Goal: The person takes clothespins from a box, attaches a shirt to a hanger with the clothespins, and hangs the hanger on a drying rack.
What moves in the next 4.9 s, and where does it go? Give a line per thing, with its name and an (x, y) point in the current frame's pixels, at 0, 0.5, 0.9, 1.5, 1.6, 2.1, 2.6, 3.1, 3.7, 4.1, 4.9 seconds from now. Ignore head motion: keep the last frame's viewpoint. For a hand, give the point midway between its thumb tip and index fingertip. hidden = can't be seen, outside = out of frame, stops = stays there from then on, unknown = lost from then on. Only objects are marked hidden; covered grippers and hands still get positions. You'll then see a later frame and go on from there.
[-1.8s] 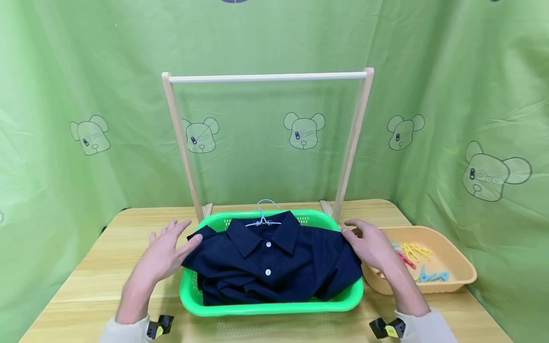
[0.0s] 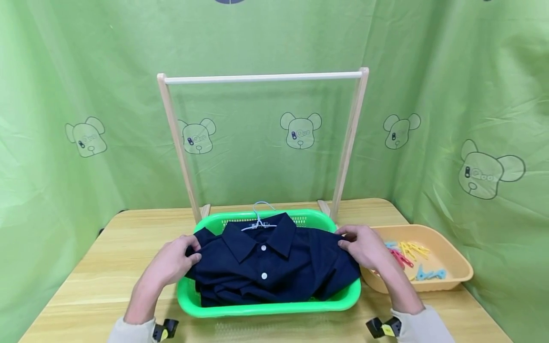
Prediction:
navy collared shirt: (267, 264) (267, 264) (268, 262) (269, 256) (270, 256) (271, 260) (270, 259) (269, 251) (267, 247) (268, 247) (274, 245)
light blue wire hanger: (259, 222) (259, 222) (262, 218) (263, 201) (263, 202) (267, 206) (267, 206) (265, 191) (260, 182) (261, 180) (269, 180)
left hand: (216, 253) (215, 253) (217, 249) (214, 240) (214, 240) (215, 240) (214, 238) (207, 224) (201, 217) (202, 216) (214, 222)
right hand: (349, 238) (350, 239) (351, 240) (356, 228) (354, 227) (351, 231) (351, 236) (353, 227) (358, 222) (362, 224) (373, 216)

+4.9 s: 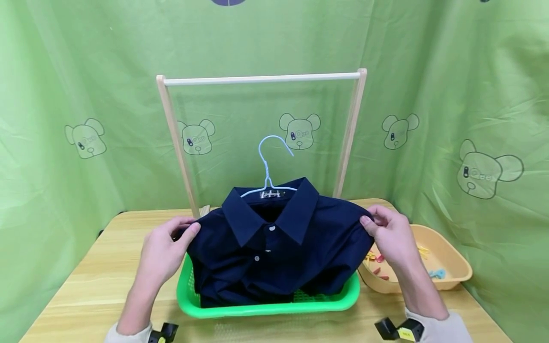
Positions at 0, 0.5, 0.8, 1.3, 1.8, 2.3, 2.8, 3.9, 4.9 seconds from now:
left hand: (213, 222) (213, 227) (212, 228) (212, 225) (213, 228) (211, 231) (213, 230) (208, 226) (202, 222)

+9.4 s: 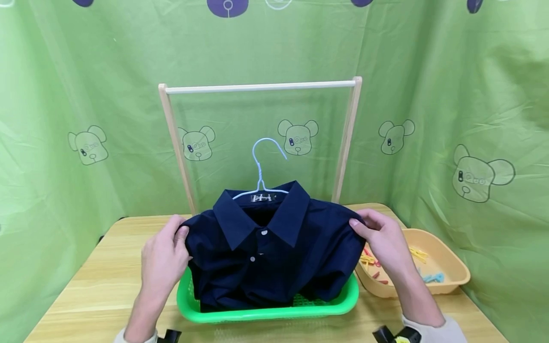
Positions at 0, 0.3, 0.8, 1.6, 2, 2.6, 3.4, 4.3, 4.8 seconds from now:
right hand: (361, 218) (361, 217) (364, 216) (362, 214) (365, 212) (383, 208) (381, 224) (385, 240) (386, 251)

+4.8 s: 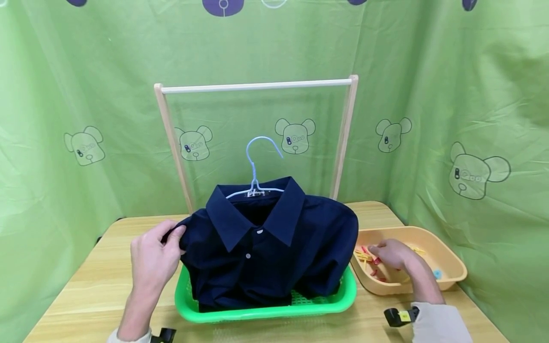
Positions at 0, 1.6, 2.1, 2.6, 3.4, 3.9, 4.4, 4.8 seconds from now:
red clothespin: (376, 261) (374, 263) (376, 261) (379, 259) (383, 244) (386, 236) (387, 224) (373, 213)
right hand: (383, 249) (389, 267) unknown

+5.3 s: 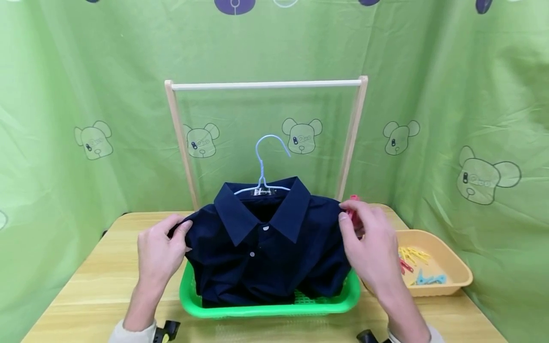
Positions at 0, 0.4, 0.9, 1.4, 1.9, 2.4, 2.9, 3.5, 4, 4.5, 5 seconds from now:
red clothespin: (354, 210) (328, 197) (289, 196) (245, 202) (226, 192) (224, 182) (216, 186) (204, 191) (202, 199) (203, 204) (202, 203)
right hand: (354, 209) (332, 203) (299, 200) (261, 203) (241, 191) (233, 185) (223, 181) (214, 194) (213, 196) (214, 201) (213, 205)

